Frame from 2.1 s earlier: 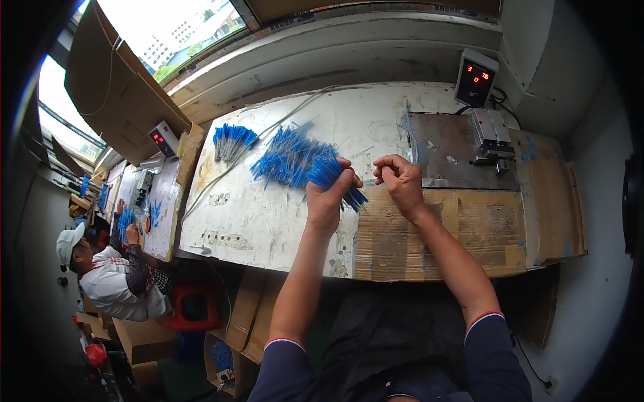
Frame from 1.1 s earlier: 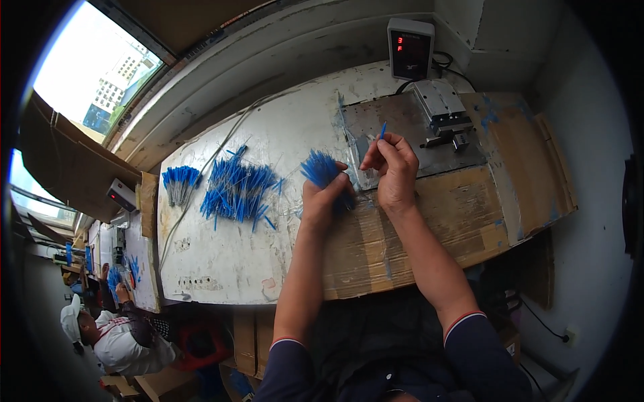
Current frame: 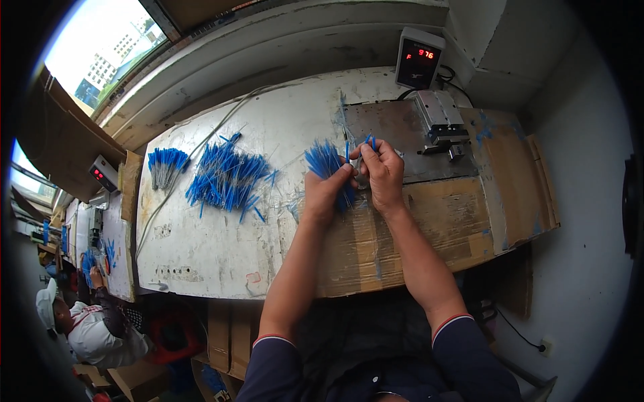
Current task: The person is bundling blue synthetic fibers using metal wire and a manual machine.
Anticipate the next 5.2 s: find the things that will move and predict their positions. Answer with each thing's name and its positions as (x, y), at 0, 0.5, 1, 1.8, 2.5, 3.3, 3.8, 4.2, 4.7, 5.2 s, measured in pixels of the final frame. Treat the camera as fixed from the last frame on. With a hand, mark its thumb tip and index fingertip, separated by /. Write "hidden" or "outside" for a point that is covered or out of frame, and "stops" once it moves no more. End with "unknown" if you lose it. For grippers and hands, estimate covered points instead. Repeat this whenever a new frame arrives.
bundle of blue fibers with wire stems: (329, 171) (332, 170) (331, 169) (337, 171) (339, 172) (338, 171) (334, 170) (348, 167) (319, 162) (335, 165)
bundle of blue fibers with wire stems: (370, 149) (362, 154) (410, 148) (382, 158) (378, 155) (393, 154) (391, 166) (373, 187) (411, 157) (389, 173)
left hand: (349, 167)/(346, 162) (351, 167)/(348, 163) (352, 168)/(350, 163) (357, 171)/(356, 165) (358, 173)/(359, 172) (357, 172)/(357, 168) (350, 167)/(352, 167) (363, 176)/(365, 176) (333, 153)/(339, 154) (357, 164)/(357, 157)
right hand: (366, 146)/(362, 151) (357, 150)/(357, 149) (410, 133)/(402, 132) (364, 147)/(364, 149) (357, 147)/(355, 146) (372, 144)/(374, 146) (381, 149)/(377, 134) (376, 178)/(370, 170) (412, 161)/(410, 160) (376, 173)/(377, 174)

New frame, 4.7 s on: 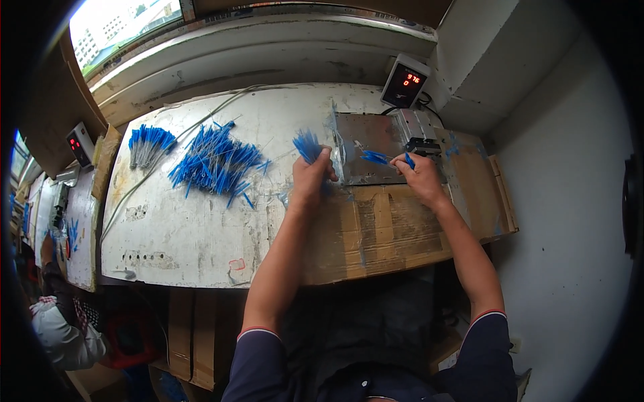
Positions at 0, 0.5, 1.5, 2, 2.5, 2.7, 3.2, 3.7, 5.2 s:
bundle of blue fibers with wire stems: (313, 157) (328, 161) (328, 162) (324, 160) (327, 162) (331, 163) (336, 163) (319, 161) (326, 168)
bundle of blue fibers with wire stems: (394, 161) (374, 172) (380, 183) (379, 180) (373, 183) (373, 183) (371, 177) (377, 170) (398, 151)
left hand: (328, 150)/(332, 152) (350, 161)/(348, 156) (346, 160)/(344, 163) (343, 160)/(341, 162) (347, 162)/(345, 165) (351, 164)/(349, 167) (354, 167)/(352, 170) (340, 154)/(341, 151) (344, 167)/(343, 154)
right hand: (395, 164)/(393, 164) (364, 171)/(364, 173) (363, 181)/(359, 182) (365, 180)/(358, 181) (364, 182)/(359, 182) (363, 181)/(360, 180) (360, 176)/(353, 180) (364, 172)/(358, 164) (393, 140)/(384, 143)

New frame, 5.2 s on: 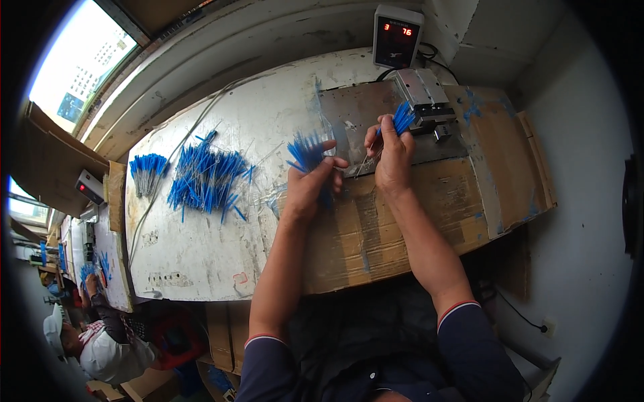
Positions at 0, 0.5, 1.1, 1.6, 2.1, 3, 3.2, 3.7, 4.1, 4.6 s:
bundle of blue fibers with wire stems: (395, 129) (358, 143) (361, 140) (377, 133) (357, 146) (364, 142) (371, 138) (368, 143) (403, 128) (358, 141)
left hand: (332, 159)/(332, 142) (344, 166)/(342, 148) (341, 168)/(343, 159) (333, 159)/(336, 143) (332, 157)/(339, 143) (336, 166)/(336, 142) (337, 164)/(336, 146) (338, 164)/(336, 154) (333, 160)/(334, 153) (321, 153)/(328, 147)
right hand: (386, 116)/(376, 121) (333, 147)/(339, 145) (340, 143)/(342, 145) (365, 126)/(359, 133) (335, 147)/(335, 143) (338, 149)/(337, 145) (346, 141)/(349, 139) (342, 142)/(344, 145) (390, 112)/(384, 116) (350, 134)/(348, 132)

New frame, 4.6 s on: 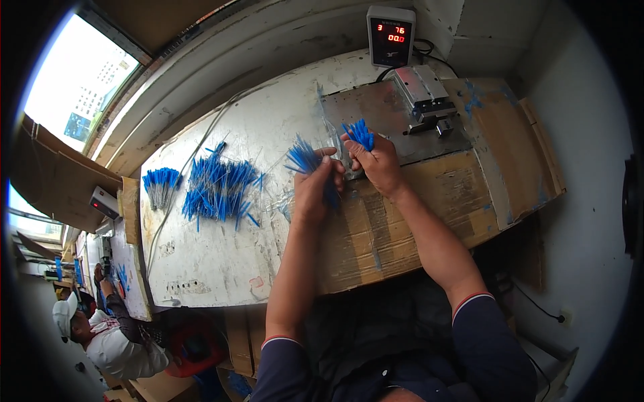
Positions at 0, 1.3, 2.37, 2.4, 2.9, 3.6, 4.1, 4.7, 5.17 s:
bundle of blue fibers with wire stems: (312, 167) (323, 169) (310, 170) (311, 170) (317, 169) (305, 171) (312, 171) (324, 160) (321, 161)
bundle of blue fibers with wire stems: (361, 143) (389, 131) (358, 151) (358, 151) (351, 154) (378, 137) (346, 160) (352, 156) (359, 151)
left hand: (327, 157)/(333, 150) (344, 164)/(346, 160) (306, 150)/(327, 140) (308, 150)/(327, 139) (322, 153)/(332, 142) (298, 152)/(317, 147) (302, 151)/(328, 143) (329, 157)/(335, 147) (330, 158)/(331, 149)
right hand: (353, 136)/(350, 134) (370, 128)/(370, 131) (336, 158)/(335, 157) (336, 158)/(335, 156) (333, 164)/(328, 156) (367, 136)/(362, 144) (329, 169)/(329, 165) (339, 165)/(339, 163) (344, 158)/(347, 158)

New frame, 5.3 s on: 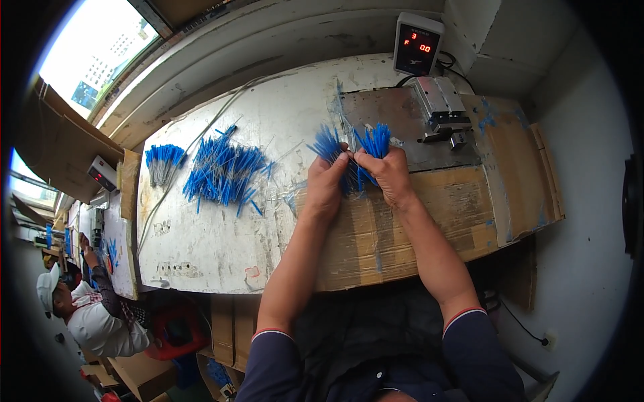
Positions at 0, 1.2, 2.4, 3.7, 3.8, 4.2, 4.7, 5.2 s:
bundle of blue fibers with wire stems: (333, 157) (309, 157) (323, 163) (343, 159) stops
bundle of blue fibers with wire stems: (374, 152) (379, 148) (365, 159) (376, 145) (375, 146) (383, 142) (383, 143) (378, 145)
left hand: (344, 155)/(345, 147) (313, 145)/(314, 143) (332, 151)/(329, 139) (356, 160)/(355, 152) (357, 161)/(353, 151) (355, 159)/(355, 149) stops
right hand: (359, 155)/(361, 156) (366, 163)/(366, 158) (346, 168)/(344, 152) (358, 155)/(362, 155) (356, 156)/(359, 154) (364, 152)/(367, 152) (364, 153)/(369, 154) (358, 152)/(363, 153)

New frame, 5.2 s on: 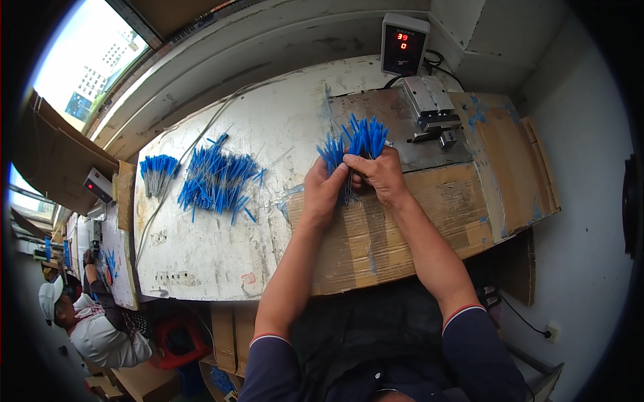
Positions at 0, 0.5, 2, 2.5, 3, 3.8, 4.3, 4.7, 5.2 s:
bundle of blue fibers with wire stems: (335, 163) (328, 165) (317, 165) (331, 161) (341, 160) (336, 162) (339, 162) (338, 160) (331, 167)
bundle of blue fibers with wire stems: (367, 148) (395, 138) (383, 138) (369, 148) (370, 149) (368, 148) (373, 145) (371, 147) (377, 145)
left hand: (345, 163)/(348, 157) (333, 157)/(342, 155) (316, 152)/(328, 147) (335, 157)/(340, 150) (352, 164)/(347, 157) (343, 162)/(344, 160) (345, 162)/(345, 156) (345, 163)/(345, 160) (333, 158)/(338, 158)
right hand: (347, 156)/(353, 157) (372, 135)/(373, 142) (359, 145)/(361, 143) (348, 154)/(349, 157) (350, 157)/(351, 155) (349, 155)/(353, 156) (355, 152)/(356, 155) (353, 153)/(356, 156) (358, 146)/(360, 150)

